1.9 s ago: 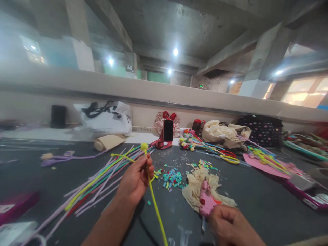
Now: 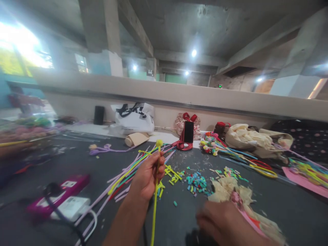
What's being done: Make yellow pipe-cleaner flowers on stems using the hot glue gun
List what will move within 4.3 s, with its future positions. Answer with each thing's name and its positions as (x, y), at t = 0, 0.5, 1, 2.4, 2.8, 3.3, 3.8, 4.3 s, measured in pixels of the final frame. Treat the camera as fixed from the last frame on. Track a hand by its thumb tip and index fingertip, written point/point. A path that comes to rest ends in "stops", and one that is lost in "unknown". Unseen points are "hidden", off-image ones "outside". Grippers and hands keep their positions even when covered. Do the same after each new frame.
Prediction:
yellow pipe-cleaner flower on stem: (156, 187) (158, 186) (162, 186) (193, 197) (195, 199) (195, 197) (196, 205) (218, 202)
short yellow pipe-cleaner piece: hidden hidden hidden (203, 186) (203, 187) (203, 187) (208, 190) hidden
left hand: (160, 154)/(162, 155) (162, 156)/(164, 156) (167, 158)/(169, 158) (203, 183)/(201, 186) (205, 185)/(202, 192) (206, 185)/(203, 196) (208, 188)/(204, 198) (227, 201)/(226, 204)
right hand: (200, 225)/(197, 219) (181, 178)/(178, 181) (172, 180)/(170, 181) (201, 185)/(201, 186) (203, 185)/(205, 191) (205, 185)/(204, 192) (257, 218)/(265, 234) (271, 237)/(260, 220)

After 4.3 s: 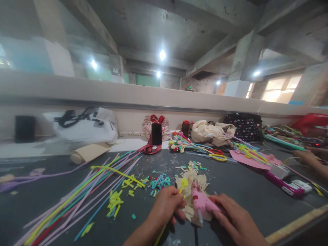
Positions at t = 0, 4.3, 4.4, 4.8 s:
yellow pipe-cleaner flower on stem: (177, 200) (173, 207) (173, 207) (167, 200)
left hand: (184, 195)/(184, 199) (184, 196)/(182, 206) (185, 197)/(183, 206) (178, 185)/(176, 194)

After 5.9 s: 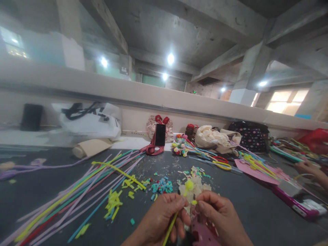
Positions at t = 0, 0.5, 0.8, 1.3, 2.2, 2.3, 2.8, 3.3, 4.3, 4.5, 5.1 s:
yellow pipe-cleaner flower on stem: (177, 214) (190, 205) (194, 213) (194, 217) (194, 217) (194, 217) (196, 215) (197, 216) (172, 196) (170, 196) (172, 198)
short yellow pipe-cleaner piece: (194, 202) (204, 199) (201, 205) (199, 210) (196, 210) (196, 210) hidden hidden hidden hidden hidden
left hand: (188, 197)/(189, 209) (191, 213)/(191, 223) (192, 222)/(194, 234) (192, 223)/(194, 237) (192, 223)/(195, 236) (192, 223)/(194, 237) (194, 220)/(196, 232) (199, 219)/(196, 234) (176, 184)/(180, 187) (175, 184)/(180, 184) (172, 183)/(176, 184)
right hand: (197, 203)/(196, 210) (207, 201)/(209, 207) (204, 207)/(206, 213) (200, 209)/(202, 214) (197, 210)/(197, 212) (197, 210)/(197, 213) (212, 206)/(201, 195) (206, 228)/(196, 211) (182, 203)/(176, 202) (170, 194)/(169, 203) (170, 201)/(173, 210)

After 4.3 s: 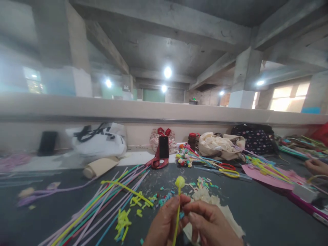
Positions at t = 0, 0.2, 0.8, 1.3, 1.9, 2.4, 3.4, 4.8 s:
yellow pipe-cleaner flower on stem: (178, 210) (176, 210) (178, 213) (179, 211) (181, 211) (187, 210) (204, 207) (166, 210)
left hand: (181, 197)/(185, 200) (179, 197)/(185, 197) (177, 196)/(181, 198) (181, 197)/(184, 198) (182, 197)/(186, 200) (185, 202)/(186, 210) (187, 214)/(190, 218) (162, 188)/(165, 187)
right hand: (188, 217)/(182, 217) (175, 208)/(176, 218) (176, 216)/(180, 225) (177, 212)/(181, 223) (177, 214)/(185, 223) (183, 208)/(189, 220) (200, 190)/(203, 203) unknown

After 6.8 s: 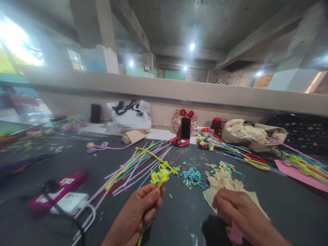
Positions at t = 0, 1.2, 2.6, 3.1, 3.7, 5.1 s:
yellow pipe-cleaner flower on stem: (153, 202) (155, 184) (174, 187) (174, 189) (174, 190) (200, 203)
pink hot glue gun: (235, 234) hidden hidden hidden hidden (236, 223)
left hand: (163, 191)/(163, 194) (163, 155)/(167, 155) (185, 172)/(186, 177) (187, 174)/(186, 181) (187, 175)/(187, 181) (218, 191)/(216, 195)

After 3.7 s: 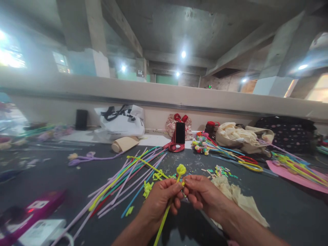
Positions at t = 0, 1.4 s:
yellow pipe-cleaner flower on stem: (170, 204) (199, 216)
left hand: (184, 185)/(184, 192) (217, 200)/(215, 204)
right hand: (184, 181)/(185, 189) outside/(252, 245)

